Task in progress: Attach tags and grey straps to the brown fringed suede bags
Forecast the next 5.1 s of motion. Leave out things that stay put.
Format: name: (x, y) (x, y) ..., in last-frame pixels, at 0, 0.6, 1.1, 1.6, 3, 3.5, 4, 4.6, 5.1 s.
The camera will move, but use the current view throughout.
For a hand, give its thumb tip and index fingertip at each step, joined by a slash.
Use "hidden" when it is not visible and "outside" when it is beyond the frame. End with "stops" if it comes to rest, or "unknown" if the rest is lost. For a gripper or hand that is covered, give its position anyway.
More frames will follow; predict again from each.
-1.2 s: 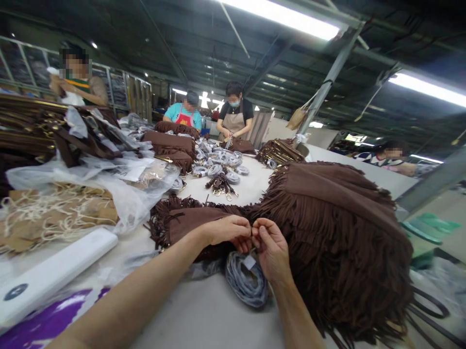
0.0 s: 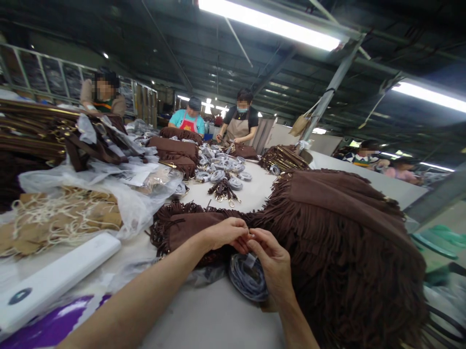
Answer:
left hand: (254, 236)/(248, 236) (253, 235)/(248, 235) (255, 236)/(260, 236) (244, 238)/(260, 215) (246, 238)/(254, 218) (248, 241)/(258, 226) (244, 242)/(256, 211) (252, 239)/(254, 243) (250, 239)/(252, 242)
right hand: (251, 242)/(251, 234) (251, 239)/(250, 241) (258, 236)/(255, 237) (256, 236)/(253, 237) (256, 236)/(255, 235) (257, 236)/(257, 242) (250, 241)/(247, 237) (259, 236)/(258, 239) (260, 237)/(258, 236)

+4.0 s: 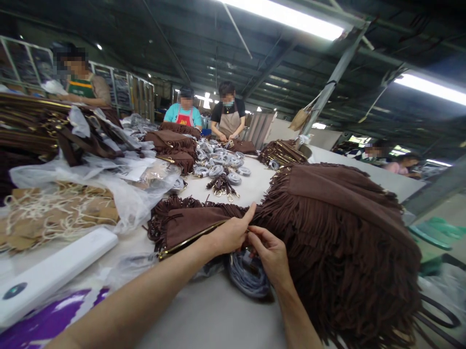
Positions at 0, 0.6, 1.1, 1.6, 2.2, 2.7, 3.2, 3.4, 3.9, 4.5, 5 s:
brown fringed suede bag: (197, 224) (198, 223) (199, 224) (199, 225) (202, 225) (211, 233) (214, 245) (205, 249) (206, 262) (202, 260) (209, 258)
small grey plastic-wrapped tassel: hidden hidden hidden hidden hidden hidden hidden hidden hidden (139, 251) (165, 233)
left hand: (243, 236)/(254, 205) (251, 233)/(252, 236) (249, 233)/(250, 236) (248, 232)/(250, 238) (250, 230)/(253, 235) (203, 232)/(206, 232) (203, 241)/(211, 244) (149, 261)/(164, 261) (145, 255)/(156, 247) (119, 243)/(125, 246) (152, 251)/(157, 255)
right hand: (248, 234)/(246, 230) (258, 230)/(256, 233) (258, 231)/(257, 230) (256, 230)/(256, 231) (257, 236)/(253, 232) (262, 294)/(255, 286) (219, 259)/(211, 248) (221, 268)/(213, 253) (162, 270)/(157, 236) (152, 252)/(156, 259) (153, 261)/(150, 261)

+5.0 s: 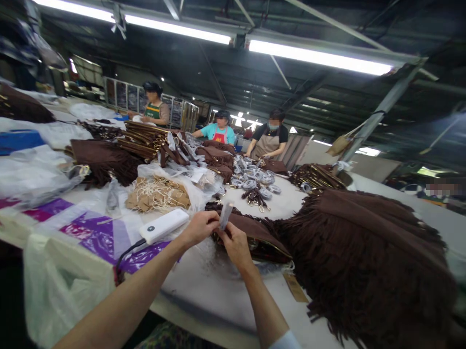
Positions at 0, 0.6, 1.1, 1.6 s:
small grey plastic-wrapped tassel: (225, 215) (229, 219) (233, 220) (228, 225)
right hand: (219, 230)/(215, 230) (222, 221)/(221, 226) (228, 220)/(222, 224) (230, 221)/(227, 227)

